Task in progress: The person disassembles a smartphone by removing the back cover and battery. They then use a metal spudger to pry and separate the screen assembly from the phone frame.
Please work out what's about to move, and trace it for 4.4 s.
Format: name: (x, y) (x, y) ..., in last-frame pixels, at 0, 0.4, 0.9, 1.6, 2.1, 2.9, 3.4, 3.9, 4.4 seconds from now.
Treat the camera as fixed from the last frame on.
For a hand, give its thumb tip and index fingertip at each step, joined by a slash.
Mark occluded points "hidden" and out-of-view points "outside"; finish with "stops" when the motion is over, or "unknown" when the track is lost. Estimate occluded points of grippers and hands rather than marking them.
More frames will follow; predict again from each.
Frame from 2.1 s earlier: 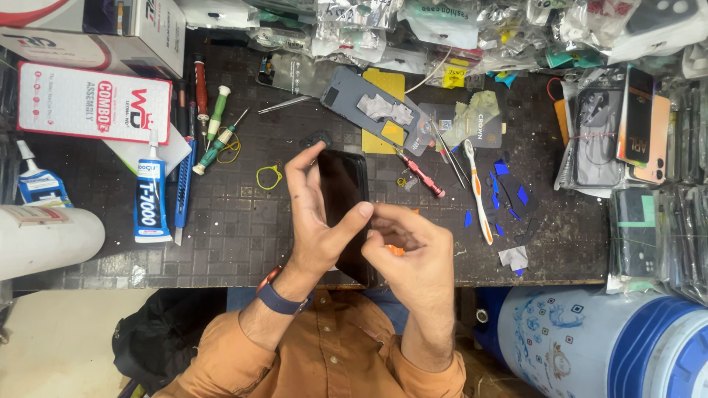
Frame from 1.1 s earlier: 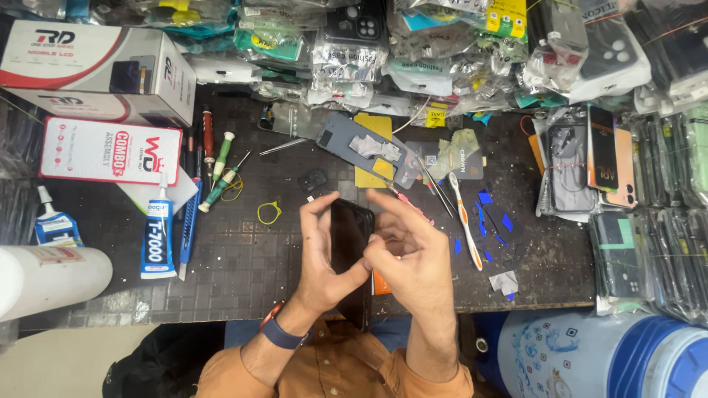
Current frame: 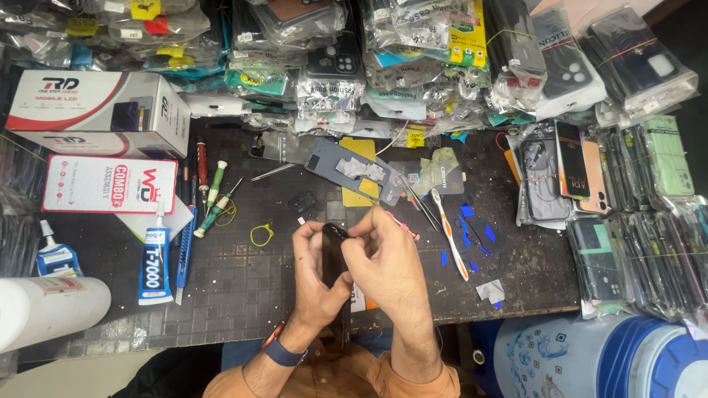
smartphone body with battery: (336, 276) (335, 273) (331, 264) (328, 263) (307, 260) (308, 272) stops
black plastic phone midframe: (342, 276) (339, 273) (335, 264) (331, 263) (308, 260) (308, 272) stops
left hand: (359, 272)/(324, 224) (337, 257)/(315, 214) (322, 234)/(300, 206) (319, 235)/(302, 209) (270, 250)/(315, 212) (250, 251)/(322, 217) (250, 251)/(320, 222) (254, 244)/(333, 218) (246, 247)/(334, 212)
right hand: (353, 243)/(357, 236) (347, 237)/(349, 221) (356, 330)/(350, 295) (354, 324)/(349, 293) (324, 341)/(331, 320) (325, 356)/(347, 355) (318, 360)/(366, 342) (317, 362)/(369, 334) (319, 366)/(379, 325)

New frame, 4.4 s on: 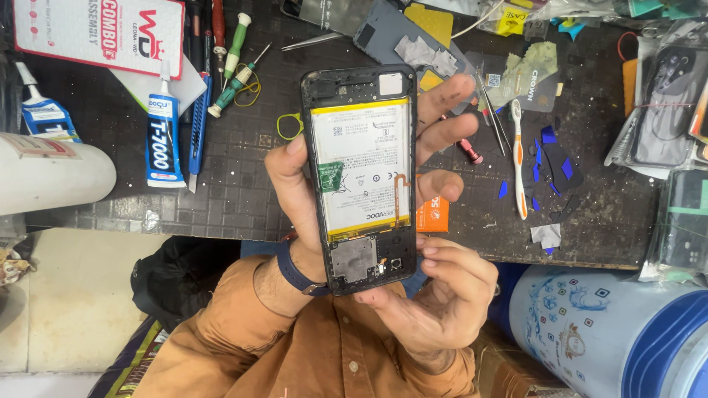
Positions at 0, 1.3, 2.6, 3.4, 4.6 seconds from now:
smartphone body with battery: (363, 180) (364, 175) (356, 167) (377, 160) (365, 169)
black plastic phone midframe: (363, 180) (364, 175) (357, 167) (385, 160) (369, 169)
left hand: (286, 138)/(416, 108) (288, 132)/(422, 94) (299, 114)/(392, 119) (375, 121)/(356, 102) (374, 228)/(379, 112)
right hand: (356, 292)/(435, 262) (363, 294)/(438, 252) (390, 254)/(423, 264) (399, 240)/(407, 226) (404, 248)/(408, 229)

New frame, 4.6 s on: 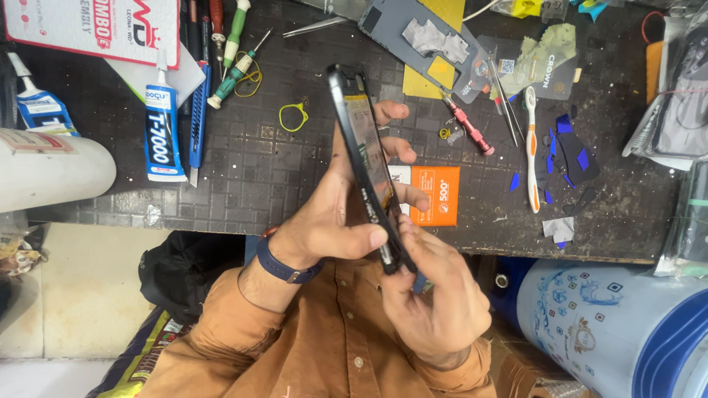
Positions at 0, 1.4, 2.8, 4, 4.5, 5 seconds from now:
smartphone body with battery: (370, 168) (403, 177) (375, 162) (391, 164) (390, 174) (375, 268)
black plastic phone midframe: (374, 168) (416, 174) (380, 162) (395, 164) (397, 175) (381, 269)
left hand: (379, 235)/(384, 105) (426, 216)/(376, 119) (371, 120)/(388, 113) (404, 142)/(383, 102) (420, 173)/(378, 97) (392, 267)/(353, 205)
right hand: (409, 251)/(415, 233) (431, 207)/(445, 163) (394, 256)/(405, 224) (424, 248)/(434, 223) (416, 263)/(417, 220) (394, 324)/(398, 300)

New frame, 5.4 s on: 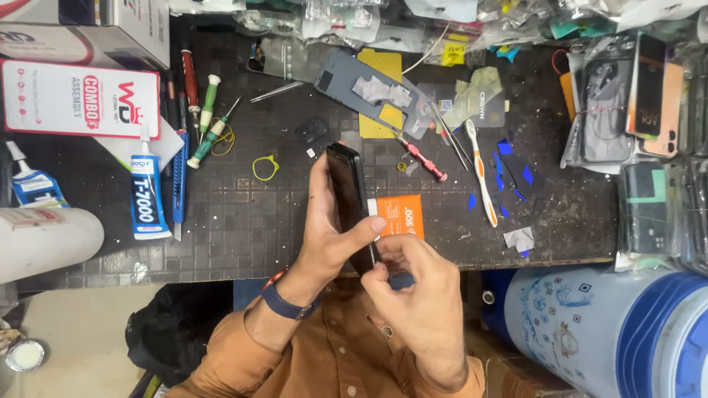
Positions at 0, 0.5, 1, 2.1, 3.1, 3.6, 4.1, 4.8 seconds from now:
smartphone body with battery: (353, 208) (351, 215) (354, 220) (356, 205) (351, 235) (351, 238) (349, 239) (351, 231)
black plastic phone midframe: (361, 208) (354, 215) (357, 220) (362, 205) (351, 235) (351, 238) (349, 239) (351, 231)
left hand: (381, 223)/(338, 145) (338, 207)/(352, 153) (345, 203)/(351, 156) (361, 219)/(337, 160) (314, 189)/(369, 192) (311, 190)/(366, 201) (311, 187)/(366, 189) (313, 186)/(360, 189)
right hand: (377, 264)/(384, 246) (366, 273)/(372, 258) (381, 239)/(382, 210) (375, 195)/(379, 165) (361, 197)/(360, 154) (361, 214)/(356, 162) (357, 214)/(359, 175) (343, 219)/(338, 209)

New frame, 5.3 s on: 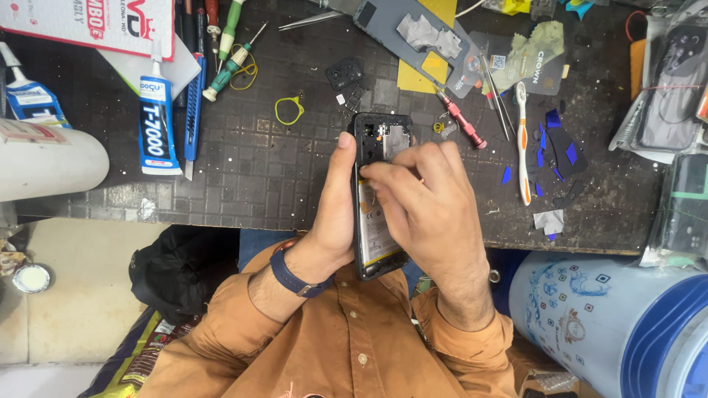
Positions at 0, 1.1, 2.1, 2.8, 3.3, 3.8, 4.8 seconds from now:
smartphone body with battery: (382, 197) (369, 192) (366, 188) (356, 182) (350, 184) (300, 176) (341, 189)
black plastic phone midframe: (382, 197) (379, 181) (389, 177) (443, 170) (468, 170) (500, 134) (387, 59)
left hand: (342, 140)/(399, 146) (340, 136)/(394, 140) (333, 131)/(400, 134) (304, 122)/(372, 112) (292, 123)/(371, 113) (229, 129)/(312, 101) (273, 130)/(377, 113)
right hand: (379, 185)/(373, 169) (372, 245)/(401, 177) (394, 241)/(399, 228) (452, 232)/(440, 215) (484, 225)/(467, 212) (520, 185)/(503, 181) (420, 175)/(422, 170)

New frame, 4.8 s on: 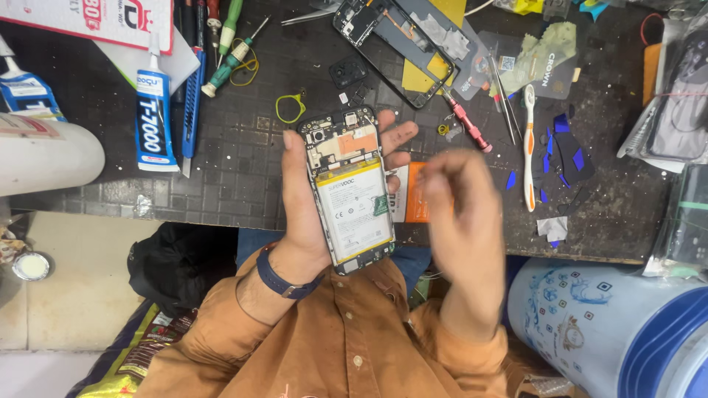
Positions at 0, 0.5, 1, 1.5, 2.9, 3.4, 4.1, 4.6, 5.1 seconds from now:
smartphone body with battery: (347, 190) (382, 203) (381, 225) (386, 231) (390, 241) (390, 234) (392, 238) (387, 223) (383, 214)
left hand: (279, 126)/(388, 113) (335, 141)/(427, 143) (349, 175)/(423, 176) (363, 186)/(432, 190) (374, 196)/(427, 206) (370, 188)/(431, 196) (372, 197)/(426, 207) (353, 180)/(424, 175) (348, 176)/(413, 166)
right hand: (430, 179)/(432, 174) (405, 258)/(419, 241) (426, 228)/(431, 221) (419, 215)/(423, 208) (419, 218)/(431, 216) (423, 213)/(430, 211) (424, 215)/(437, 211) (396, 247)/(427, 223) (387, 240)/(410, 218)

